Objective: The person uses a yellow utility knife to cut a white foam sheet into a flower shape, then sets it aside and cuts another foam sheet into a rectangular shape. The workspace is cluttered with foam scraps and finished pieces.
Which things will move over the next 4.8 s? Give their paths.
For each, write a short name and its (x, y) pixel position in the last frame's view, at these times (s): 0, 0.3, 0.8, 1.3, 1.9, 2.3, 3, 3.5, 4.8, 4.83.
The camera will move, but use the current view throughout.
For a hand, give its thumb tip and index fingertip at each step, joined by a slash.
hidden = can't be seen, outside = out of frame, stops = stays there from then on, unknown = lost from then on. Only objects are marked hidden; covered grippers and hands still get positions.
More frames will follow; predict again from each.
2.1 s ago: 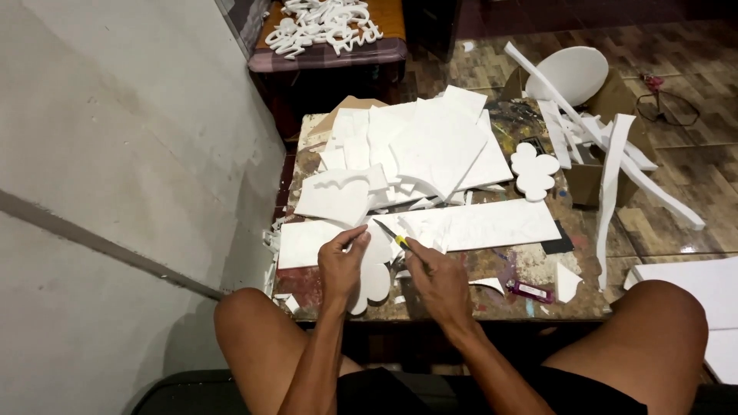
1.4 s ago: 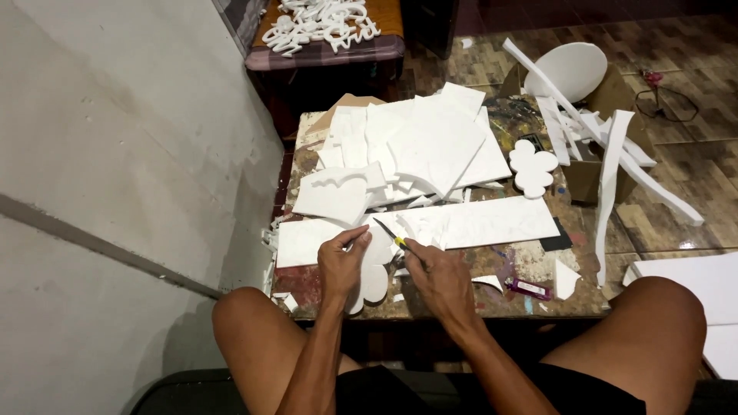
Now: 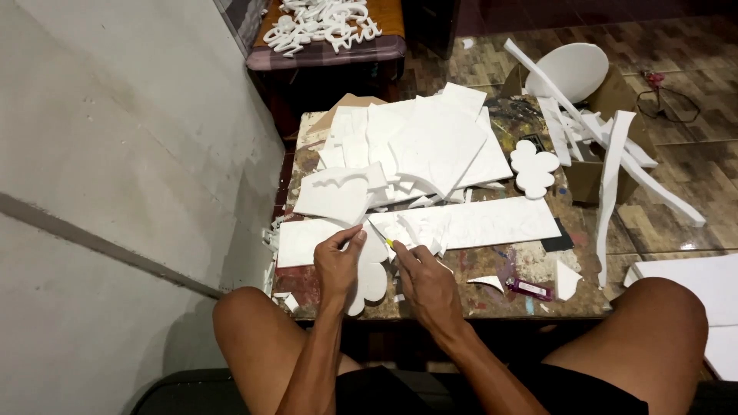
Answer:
yellow utility knife: (390, 242) (396, 247) (433, 235) (462, 224) (477, 223) (474, 223) (434, 234) (441, 218) (412, 238) (413, 240)
white foam flower cutout: (368, 267) (366, 269) (390, 264) (403, 231) (418, 223) (413, 223) (367, 211) (385, 227) (373, 226) (372, 227)
left hand: (364, 233)/(363, 226) (356, 233)/(353, 225) (379, 237)/(385, 225) (367, 236)/(365, 227) (372, 240)/(353, 215) (374, 230)/(380, 222) (374, 230)/(369, 228) (396, 241)/(386, 232) (382, 239)/(373, 235) (381, 239)/(372, 235)
right hand: (401, 264)/(391, 244) (405, 272)/(403, 246) (411, 246)/(420, 238) (452, 231)/(455, 238) (458, 230)/(464, 230) (454, 230)/(462, 233) (405, 244)/(418, 238) (437, 236)/(433, 233) (426, 257)/(419, 251) (426, 258)/(420, 252)

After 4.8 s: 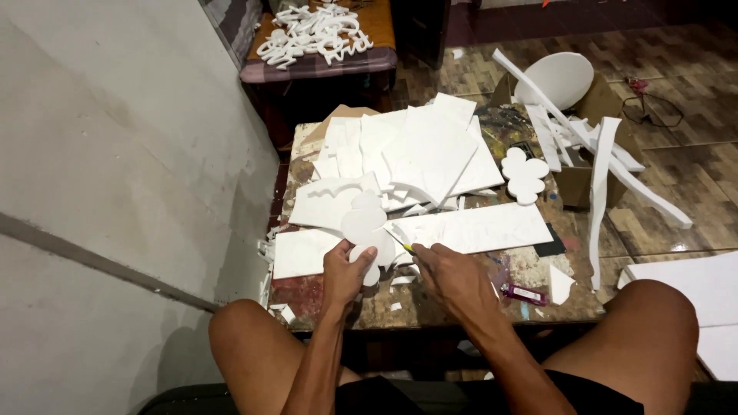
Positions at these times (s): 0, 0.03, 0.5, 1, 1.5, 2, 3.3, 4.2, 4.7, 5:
yellow utility knife: (407, 246) (408, 247) (406, 249) (403, 241) (401, 246) (399, 246) (392, 251) (382, 249) (376, 253) (376, 253)
white foam flower cutout: (368, 234) (367, 235) (366, 234) (362, 231) (359, 231) (359, 231) (348, 226) (338, 223) stops
left hand: (377, 247)/(368, 243) (376, 247)/(368, 243) (375, 245)/(366, 242) (369, 244)/(361, 242) (369, 243)/(360, 243) (370, 243)/(361, 241) (357, 240)/(347, 238) (349, 238)/(338, 234) (345, 234)/(332, 231) (345, 234)/(332, 230)
right hand: (421, 264)/(415, 258) (421, 265)/(415, 259) (420, 271)/(415, 267) (414, 262)/(410, 255) (416, 270)/(409, 260) (412, 267)/(408, 264) (399, 266)/(400, 266) (388, 268)/(388, 258) (381, 268)/(380, 259) (383, 268)/(381, 261)

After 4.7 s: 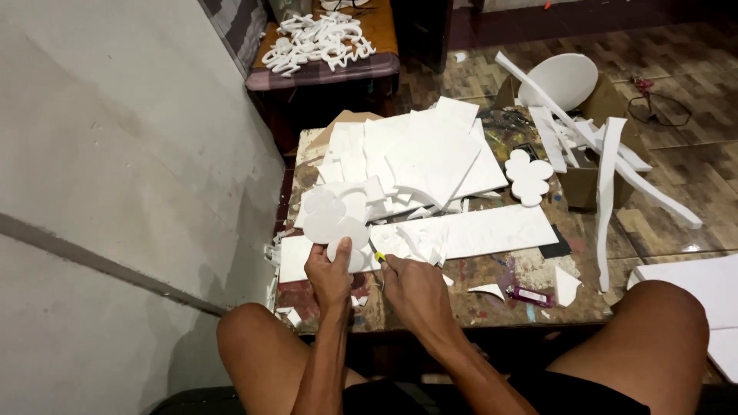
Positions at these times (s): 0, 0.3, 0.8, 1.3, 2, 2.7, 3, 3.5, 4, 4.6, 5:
right hand: (383, 271)/(383, 262) (385, 271)/(383, 264) (384, 263)/(383, 261) (382, 267)/(382, 264) (386, 269)/(384, 269) (395, 264)/(390, 266) stops

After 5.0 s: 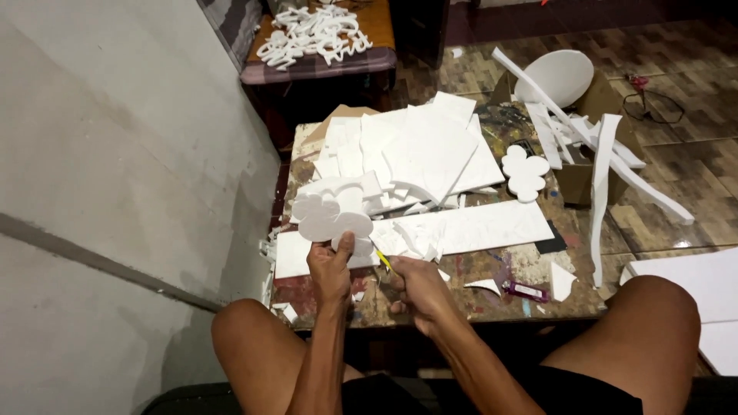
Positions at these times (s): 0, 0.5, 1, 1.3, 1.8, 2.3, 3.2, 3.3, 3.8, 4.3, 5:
yellow utility knife: (382, 258) (381, 255) (380, 257) (378, 256) (382, 255) (381, 246) (381, 248) (380, 250) (379, 244) (444, 225) (470, 228)
white foam flower cutout: (332, 221) (336, 222) (335, 221) (334, 221) (333, 220) (333, 220) (334, 227) (333, 229) (339, 228) (389, 250) (414, 219)
left hand: (350, 233)/(338, 225) (353, 239)/(340, 232) (354, 234)/(341, 229) (351, 234)/(339, 230) (353, 228)/(341, 225) (352, 231)/(340, 228) (358, 236)/(341, 227) (356, 235)/(338, 227) (357, 241)/(343, 234) (401, 260)/(396, 248) (318, 228)/(314, 223)
right hand: (391, 259)/(385, 262) (389, 257)/(387, 258) (390, 260)/(382, 262) (386, 260)/(382, 262) (391, 258)/(381, 261) (389, 261)/(385, 255) (387, 260)/(381, 251) (387, 263)/(379, 254) (387, 258)/(380, 250) (421, 230)/(431, 238) (451, 231)/(458, 232)

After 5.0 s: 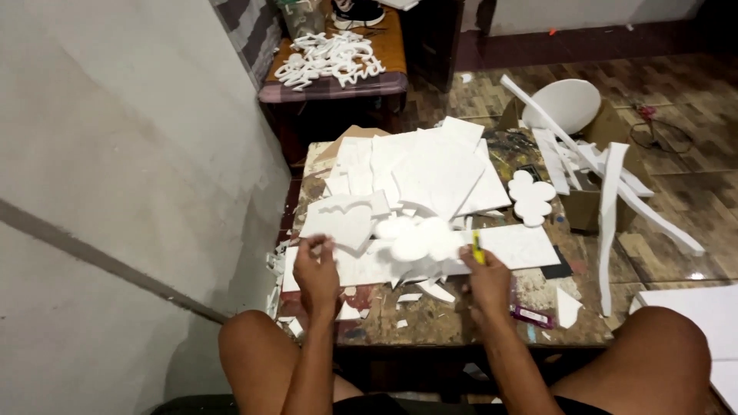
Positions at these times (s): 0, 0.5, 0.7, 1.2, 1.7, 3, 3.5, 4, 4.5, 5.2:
yellow utility knife: (477, 250) (514, 240) (543, 239) (542, 255) (548, 239) (507, 244) (468, 256) (430, 242) (434, 202) (491, 226)
white foam flower cutout: (422, 240) (471, 217) (509, 200) (514, 211) (535, 198) stops
white foam offcut with curved edge: (337, 221) (336, 219) (337, 221) (346, 223) (346, 223) (346, 223) (346, 223) (344, 225) (362, 182) (461, 201)
bunch of small white foam scraps: (417, 276) (417, 276) (417, 276) (417, 276) (417, 276) (417, 276) (417, 276) (417, 276) (417, 276) (431, 261)
left hand: (328, 244)/(324, 239) (377, 224)/(366, 192) (375, 227)/(372, 201) (385, 233)/(388, 201) (460, 204)/(441, 163) (345, 245)/(342, 265) (333, 261)/(291, 238) (374, 261)/(355, 222) (379, 247)/(382, 215) (450, 271)/(430, 255)
right hand: (459, 253)/(465, 254) (496, 242)/(502, 245) (522, 237)/(529, 241) (524, 251)/(530, 255) (536, 234)/(541, 238) (496, 242)/(485, 255) (466, 261)/(464, 250) (420, 241)/(417, 245) (409, 216)/(416, 209) (492, 247)/(500, 223)

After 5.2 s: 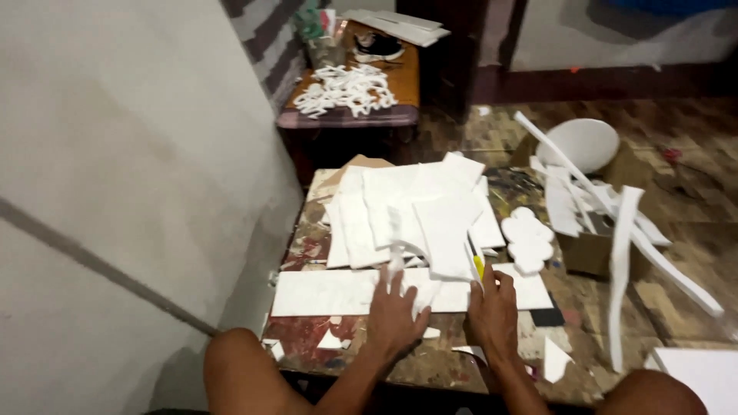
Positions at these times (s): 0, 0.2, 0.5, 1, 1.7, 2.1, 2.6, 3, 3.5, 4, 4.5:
yellow utility knife: (477, 264) (470, 268) (473, 267) (473, 268) (472, 268) (473, 269) (473, 268) (474, 270) (474, 272) (485, 280) (486, 284)
bunch of small white foam scraps: (417, 294) (422, 288) (431, 291) (422, 290) (318, 274) hidden hidden hidden hidden hidden hidden
curved white foam sliver: (468, 350) (468, 350) (468, 350) (468, 350) (468, 350) (468, 350) (468, 350) (475, 347) (407, 315) hidden hidden
left hand: (432, 306)/(415, 288) (429, 311)/(420, 300) (455, 321)/(425, 276) (456, 288)/(423, 268) (334, 309)/(334, 290) (349, 304)/(317, 279) (443, 341)/(399, 315) (473, 356)/(467, 336) (396, 330)/(396, 322) (368, 329)/(367, 296) (376, 306)/(381, 302)
right hand: (477, 285)/(487, 261) (479, 288)/(482, 267) (485, 287)/(484, 269) (486, 286)/(484, 268) (484, 285)/(483, 269) (486, 287)/(484, 269) (485, 285)/(485, 268) (487, 287)/(486, 268) (486, 288)/(485, 276) (499, 294)/(504, 279) (542, 338)/(544, 326)

